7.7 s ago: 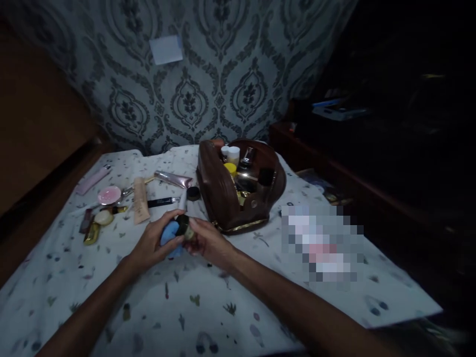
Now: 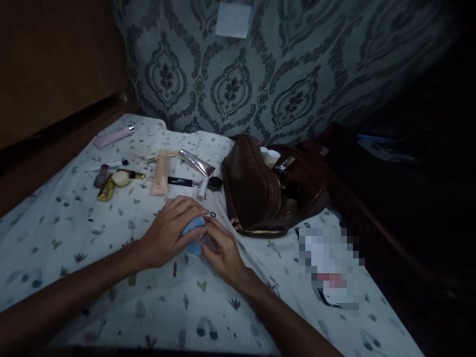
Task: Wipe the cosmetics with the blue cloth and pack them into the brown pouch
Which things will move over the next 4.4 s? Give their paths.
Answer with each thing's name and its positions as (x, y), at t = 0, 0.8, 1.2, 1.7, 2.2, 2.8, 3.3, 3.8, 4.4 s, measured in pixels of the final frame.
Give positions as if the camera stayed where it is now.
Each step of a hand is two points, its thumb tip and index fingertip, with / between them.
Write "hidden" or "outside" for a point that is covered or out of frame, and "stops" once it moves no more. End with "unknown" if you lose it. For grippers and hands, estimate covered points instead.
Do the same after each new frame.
blue cloth: (194, 234) (187, 235) (192, 234) (191, 234) (189, 235) (190, 228) (260, 228) (293, 222) (256, 192)
round pink powder jar: hidden (206, 233) (209, 227) (210, 230) (208, 231) (211, 238) (299, 244) (347, 253) (339, 159)
left hand: (204, 223)/(209, 213) (190, 215)/(205, 196) (207, 251)/(212, 203) (205, 255)/(209, 207) (204, 254)/(211, 208) (198, 236)/(216, 221) (275, 221)/(289, 230) (303, 205)/(317, 203) (256, 188)/(276, 188)
right hand: (197, 239)/(191, 223) (216, 244)/(205, 207) (214, 233)/(212, 208) (201, 251)/(210, 213) (214, 236)/(207, 211) (219, 249)/(205, 224) (310, 245)/(278, 235) (373, 259)/(320, 233) (332, 162)/(332, 164)

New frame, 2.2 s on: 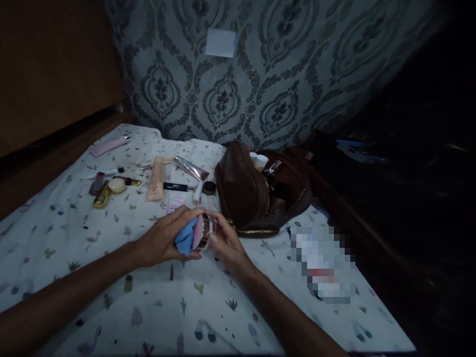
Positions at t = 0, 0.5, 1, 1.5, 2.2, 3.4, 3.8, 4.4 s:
blue cloth: (186, 236) (186, 228) (250, 222) (280, 217) (247, 192) (254, 190) stops
round pink powder jar: (204, 231) (208, 236) (290, 234) (333, 240) (321, 160) hidden hidden hidden
left hand: (201, 254)/(206, 209) (195, 235)/(211, 220) (263, 215)/(276, 224) (288, 202)/(301, 199) (248, 189)/(265, 189) (256, 189)/(272, 187) stops
right hand: (209, 234)/(203, 213) (214, 245)/(201, 225) (293, 234)/(267, 230) (346, 244)/(304, 227) (311, 164)/(312, 165) unknown

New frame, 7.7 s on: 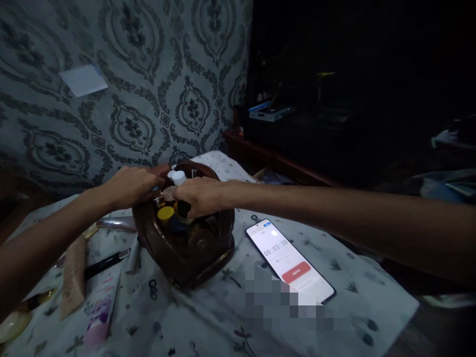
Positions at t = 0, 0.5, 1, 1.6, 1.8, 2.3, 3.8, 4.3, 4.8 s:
blue cloth: hidden (121, 221) (121, 223) (121, 223) (123, 223) hidden (73, 309) outside outside
small green jar with black lid: (183, 209) (175, 208) (166, 208) (163, 191) (158, 192) hidden (145, 198) hidden hidden
right hand: (189, 216)/(178, 204) (178, 242)/(165, 232) (171, 218)/(169, 205) (172, 192)/(168, 187) (160, 187)/(160, 186) (165, 189)/(156, 180) (189, 238)/(192, 249) unknown

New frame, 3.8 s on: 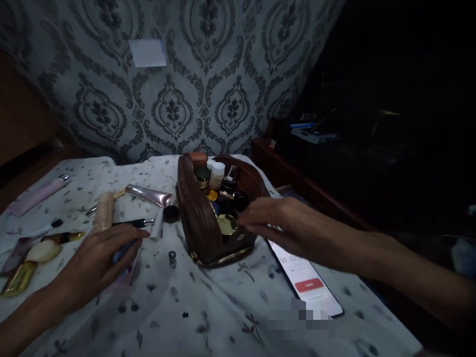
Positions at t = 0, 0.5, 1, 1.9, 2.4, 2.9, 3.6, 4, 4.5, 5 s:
blue cloth: (122, 252) (82, 283) outside (9, 256) (25, 261) outside (64, 285) (72, 296) (71, 307) (71, 320)
small gold bottle: (19, 278) (19, 278) (19, 278) (19, 278) (11, 293) (13, 321) (97, 285) (116, 280) (91, 311) (97, 314)
mauve lip gloss tube: (16, 256) (16, 256) (16, 256) hidden hidden outside (60, 324) (68, 334) hidden hidden
left hand: (137, 245)/(148, 238) (100, 266)/(117, 260) outside (34, 246)/(37, 246) (37, 264)/(45, 252) (48, 279)/(46, 273) (93, 266)/(93, 260) (101, 278)/(107, 264) (85, 289)/(108, 272) (96, 283)/(83, 304)

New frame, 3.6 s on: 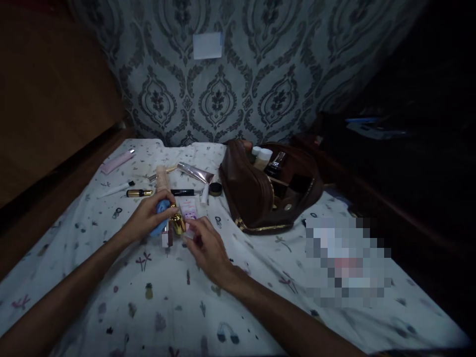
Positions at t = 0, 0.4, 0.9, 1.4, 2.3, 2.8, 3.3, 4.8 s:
blue cloth: (161, 216) (166, 224) (171, 227) (169, 236) (177, 224) (181, 232) (177, 235) hidden
small gold bottle: (178, 222) (187, 224) (183, 233) (183, 238) (185, 230) (194, 222) (194, 224) (310, 221)
mauve lip gloss tube: (167, 234) (174, 240) hidden hidden hidden hidden hidden (226, 204)
left hand: (178, 208)/(174, 206) (186, 215)/(183, 211) (181, 218)/(188, 214) (184, 217)/(172, 230) (189, 231)/(186, 206) (194, 243)/(199, 216) (192, 237)/(201, 219) unknown
right hand: (186, 238)/(181, 221) (186, 235)/(187, 225) (180, 240)/(182, 231) (180, 249)/(186, 240) (180, 241)/(186, 233) (193, 225)/(199, 215) (199, 217)/(200, 210) (329, 223)/(324, 214)

